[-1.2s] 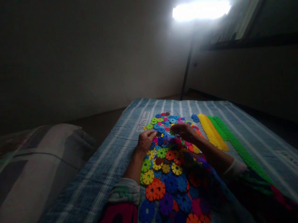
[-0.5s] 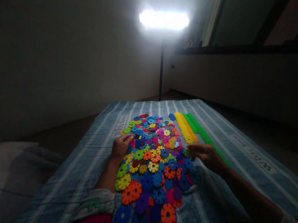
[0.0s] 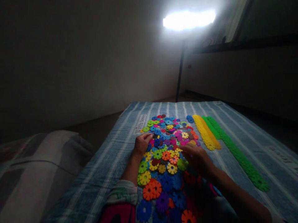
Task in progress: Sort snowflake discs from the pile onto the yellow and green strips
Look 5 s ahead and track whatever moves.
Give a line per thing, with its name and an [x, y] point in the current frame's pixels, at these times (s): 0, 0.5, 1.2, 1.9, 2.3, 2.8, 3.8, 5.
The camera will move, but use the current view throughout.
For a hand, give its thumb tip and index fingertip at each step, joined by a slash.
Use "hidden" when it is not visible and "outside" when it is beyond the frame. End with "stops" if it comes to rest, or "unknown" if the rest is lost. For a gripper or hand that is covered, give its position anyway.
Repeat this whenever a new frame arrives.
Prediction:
yellow snowflake disc: [178, 152] [178, 151] [212, 140] [213, 145] [213, 145] [213, 145] hidden hidden
yellow snowflake disc: [170, 127] [170, 127] [170, 127] [170, 127] [170, 127] [170, 127] [204, 136] [214, 146]
right hand: [184, 152]/[178, 152] [179, 154]/[182, 155] [210, 137]/[207, 139] [210, 139]/[206, 139] [192, 143]/[189, 143] [173, 128]/[171, 128] [196, 135]/[194, 138] [216, 140]/[213, 142]

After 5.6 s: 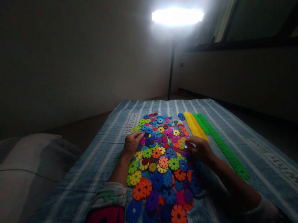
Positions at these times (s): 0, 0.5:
right hand: [187, 143]/[186, 147] [160, 146]/[160, 143]

